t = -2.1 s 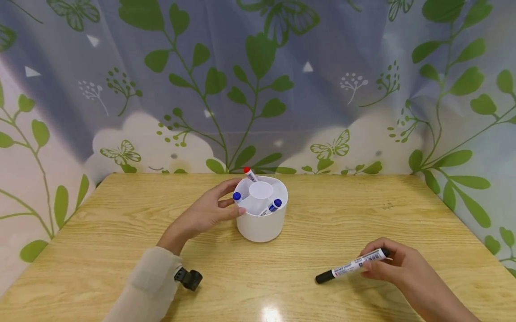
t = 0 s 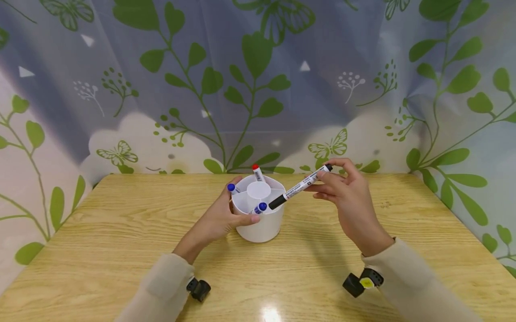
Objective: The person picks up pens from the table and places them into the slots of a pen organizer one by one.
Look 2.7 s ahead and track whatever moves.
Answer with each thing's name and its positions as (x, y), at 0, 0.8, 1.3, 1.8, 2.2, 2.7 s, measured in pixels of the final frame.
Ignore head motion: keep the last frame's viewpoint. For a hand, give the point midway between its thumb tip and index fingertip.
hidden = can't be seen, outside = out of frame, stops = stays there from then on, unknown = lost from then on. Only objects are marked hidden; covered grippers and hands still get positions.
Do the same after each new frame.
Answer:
black-capped white marker: (301, 186) (286, 191) (282, 196) stops
right hand: (317, 167) (293, 173) (285, 177) stops

